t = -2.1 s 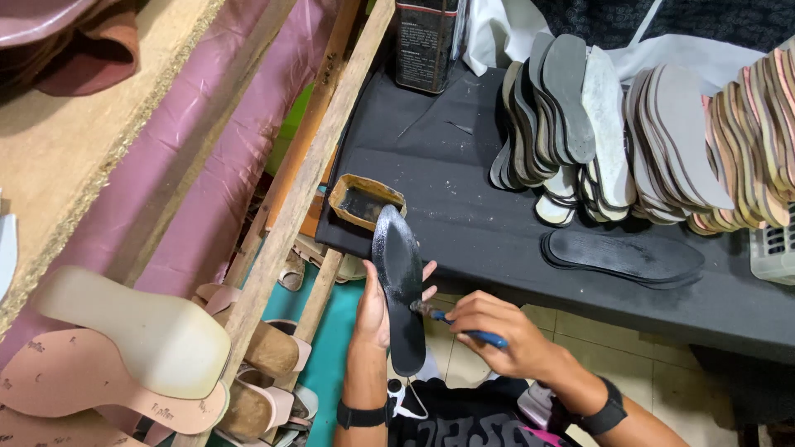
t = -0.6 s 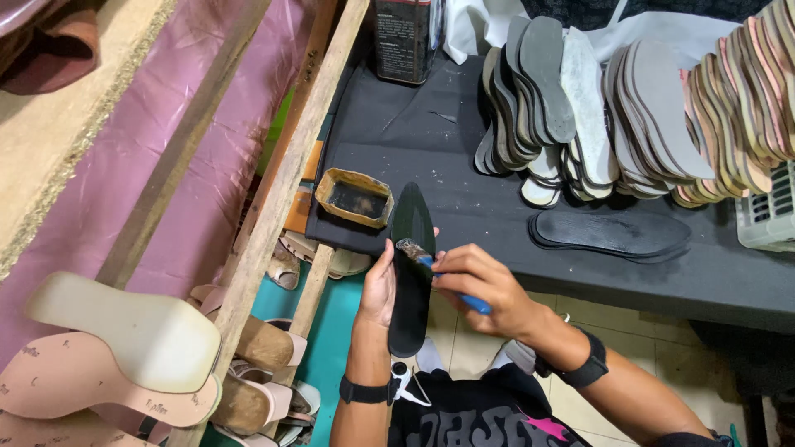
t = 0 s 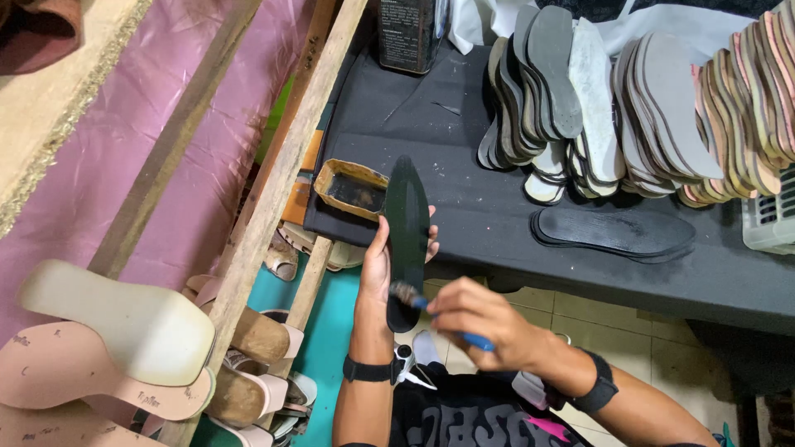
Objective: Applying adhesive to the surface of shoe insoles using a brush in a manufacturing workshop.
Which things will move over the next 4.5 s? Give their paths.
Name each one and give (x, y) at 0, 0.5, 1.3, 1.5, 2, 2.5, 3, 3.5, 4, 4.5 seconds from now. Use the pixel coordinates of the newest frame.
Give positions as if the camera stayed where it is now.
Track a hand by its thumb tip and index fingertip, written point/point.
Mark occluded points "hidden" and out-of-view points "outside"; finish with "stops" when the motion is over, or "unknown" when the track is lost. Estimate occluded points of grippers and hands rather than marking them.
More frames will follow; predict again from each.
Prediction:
blue-handled glue brush: (441, 315) (440, 327) (581, 328) (583, 318) (583, 384) (580, 332) (596, 379) (579, 394) (581, 399) (596, 319)
black insole: (406, 243) (416, 228) (464, 246) (482, 259) (481, 259) (498, 257) (476, 257) (452, 262) (453, 271) (499, 315)
left hand: (379, 215)/(424, 207) (388, 198)/(429, 188) (429, 219)/(477, 204) (448, 231)/(495, 217) (444, 235)/(491, 217) (461, 231)/(511, 218) (440, 234)/(485, 213) (410, 252)/(442, 217) (410, 264)/(442, 225) (464, 290)/(506, 274)
right hand: (457, 335)/(438, 326) (443, 354)/(433, 337) (576, 345)/(583, 337) (576, 333)/(584, 326) (584, 404)/(584, 398) (585, 358)/(583, 343) (592, 397)/(597, 389) (575, 406)/(579, 400) (579, 412)/(580, 405) (596, 324)/(590, 315)

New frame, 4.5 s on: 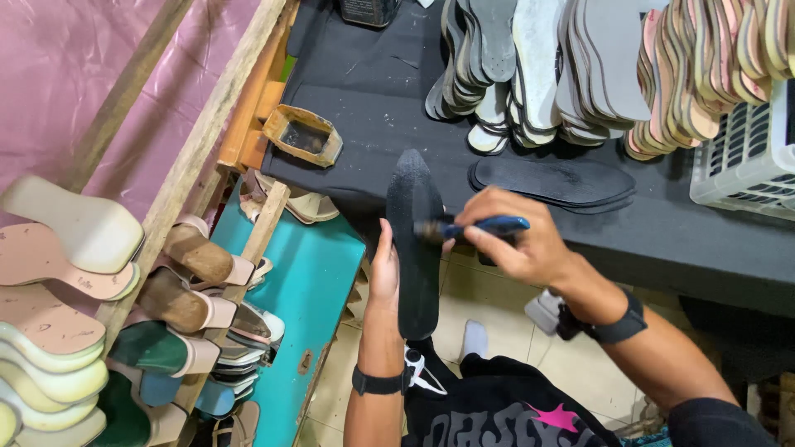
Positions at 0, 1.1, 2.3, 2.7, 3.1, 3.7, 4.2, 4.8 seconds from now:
blue-handled glue brush: (472, 228) (460, 305) (476, 257) (439, 231) (395, 258) (322, 128) (310, 126) (307, 143)
black insole: (416, 245) (417, 253) (428, 263) (398, 221) (344, 203) (285, 219) (279, 215) (429, 224)
left hand: (382, 219)/(426, 208) (384, 225)/(433, 218) (404, 232)/(444, 232) (373, 196)/(419, 196) (316, 185)/(361, 177) (257, 200)/(296, 190) (247, 191)/(290, 182) (407, 190)/(450, 210)
right hand: (472, 233)/(467, 225) (461, 315)/(458, 308) (479, 279)/(469, 267) (445, 250)/(431, 240) (393, 265)/(391, 261) (317, 141)/(299, 128) (309, 190)/(294, 146) (493, 212)/(500, 183)

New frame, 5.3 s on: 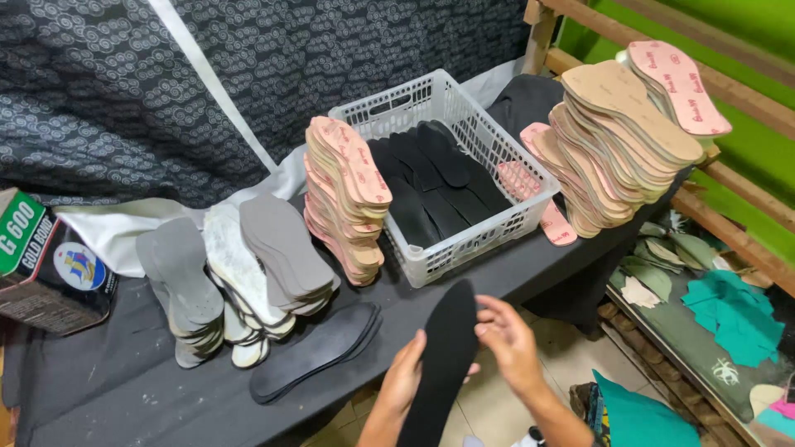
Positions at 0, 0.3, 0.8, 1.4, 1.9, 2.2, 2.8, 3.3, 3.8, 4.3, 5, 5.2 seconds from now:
black insole: (443, 370) (477, 327) (441, 136) (430, 173) (436, 199) (436, 204) (436, 204) (436, 204) (436, 204) (436, 204) hidden hidden
black insole: (316, 350) (316, 350) (316, 350) (316, 350) (316, 350) (316, 350) (316, 350) (311, 351) (313, 348) (315, 351) outside outside
left hand: (419, 334)/(453, 336) (449, 285)/(488, 284) (385, 239)/(406, 221) (354, 236)/(370, 224) (356, 238)/(372, 229) (347, 254)/(363, 246) (266, 356)/(268, 349) (282, 392)/(253, 360) (281, 392)/(253, 363) (270, 390)/(247, 374) outside outside
right hand: (479, 329)/(477, 300) (513, 266)/(505, 247) (461, 98)/(452, 87) (430, 136)/(420, 136) (433, 161)/(423, 158) (419, 116)/(409, 89) (387, 284)/(374, 274) (346, 338)/(344, 298) (343, 341)/(347, 302) (352, 332)/(359, 311) outside/(196, 438) outside

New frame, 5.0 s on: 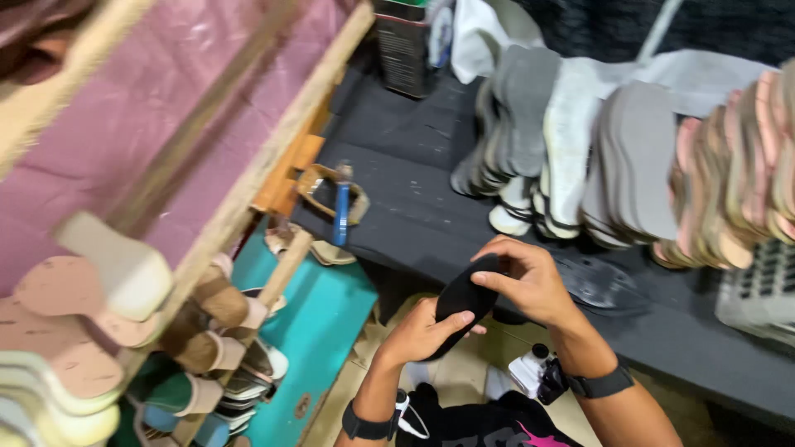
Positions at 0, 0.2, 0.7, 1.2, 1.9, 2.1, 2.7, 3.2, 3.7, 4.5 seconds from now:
blue-handled glue brush: (342, 206) (342, 206) (329, 191) (326, 192) (330, 208) (332, 208) (383, 190) (329, 222) (313, 250) (336, 243)
black insole: (463, 304) (383, 305) (298, 289) (294, 275) (296, 271) (296, 270) (297, 270) (314, 273) (331, 285) (324, 294)
left hand: (469, 316)/(477, 311) (391, 297)/(407, 292) (288, 264)/(308, 256) (285, 252)/(306, 244) (289, 250)/(307, 240) (289, 251)/(308, 243) (279, 243)/(314, 240) (285, 245)/(341, 244) (296, 255)/(348, 252) (287, 261)/(343, 253)
right hand: (478, 278)/(475, 263) (420, 240)/(415, 231) (345, 247)/(317, 215) (343, 224)/(319, 205) (333, 219)/(330, 207) (334, 217)/(333, 207) (399, 185)/(397, 186) (334, 229)/(330, 220) (319, 268)/(307, 253) (340, 262)/(333, 250)

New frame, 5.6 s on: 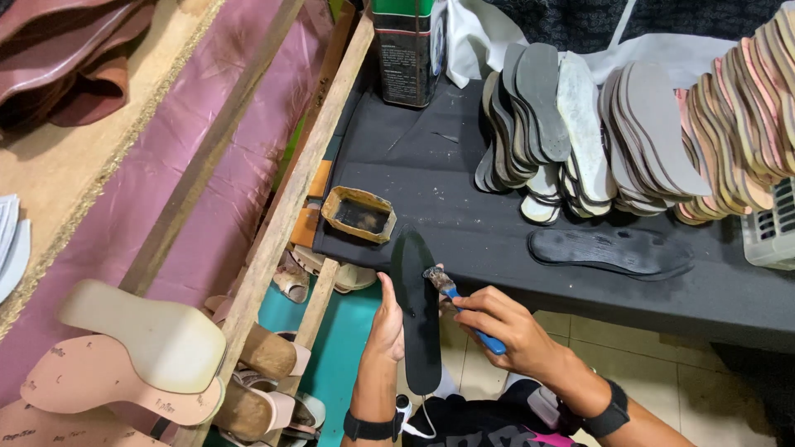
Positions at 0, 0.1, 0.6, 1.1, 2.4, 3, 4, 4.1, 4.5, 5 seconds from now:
blue-handled glue brush: (463, 309) (464, 316) (473, 343) (457, 255) (461, 338) (432, 359) (446, 344) (452, 352) (459, 315) (525, 353)
black insole: (419, 310) (418, 311) (413, 297) (426, 296) (424, 272) (412, 257) (399, 248) (397, 248) (416, 246) (448, 246)
left hand: (380, 271)/(434, 267) (375, 270)/(427, 256) (376, 260)/(423, 247) (397, 255)/(441, 251) (394, 229)/(446, 235) (379, 211)/(431, 215) (362, 209)/(418, 207) (362, 209)/(418, 210) (383, 208)/(435, 207) (409, 211)/(464, 203)
right hand: (466, 331)/(460, 316) (467, 336)/(460, 323) (475, 357)/(471, 347) (456, 269)/(452, 257) (467, 355)/(456, 345) (440, 387)/(426, 366) (450, 369)/(441, 350) (456, 370)/(446, 356) (464, 332)/(455, 317) (522, 363)/(523, 355)

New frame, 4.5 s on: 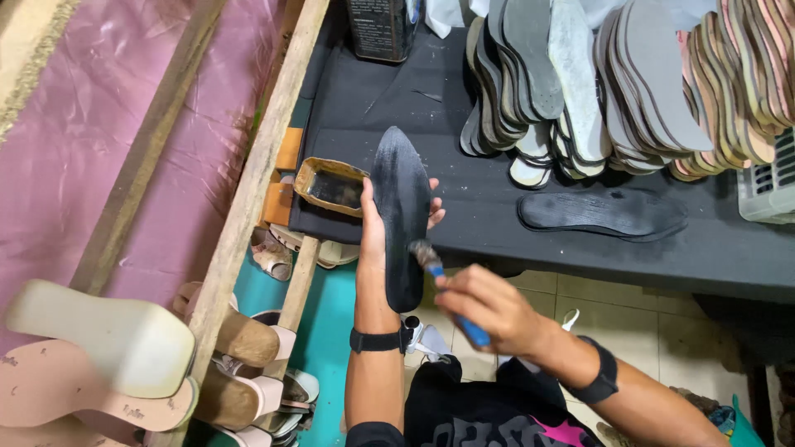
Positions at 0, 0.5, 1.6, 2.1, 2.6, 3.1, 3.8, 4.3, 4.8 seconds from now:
blue-handled glue brush: (448, 293) (519, 331) (669, 332) (658, 368) (635, 424) (638, 344) (522, 348) (446, 248) (348, 180)
black insole: (402, 219) (437, 217) (540, 347) (538, 347) (535, 342) (528, 350) (466, 280) (362, 287) (320, 272)
left hand: (365, 179)/(422, 175) (394, 181)/(453, 170) (508, 298)/(560, 290) (515, 296)/(561, 292) (508, 291)/(558, 291) (505, 295)/(550, 296) (431, 236)/(486, 233) (321, 256)/(371, 238) (274, 243)/(323, 223)
right hand: (455, 310)/(445, 296) (516, 341)/(517, 333) (662, 348)/(670, 334) (657, 380)/(653, 367) (636, 437)/(629, 424) (631, 359)/(638, 345) (530, 381)/(520, 367) (448, 252)/(442, 249) (348, 199)/(331, 188)

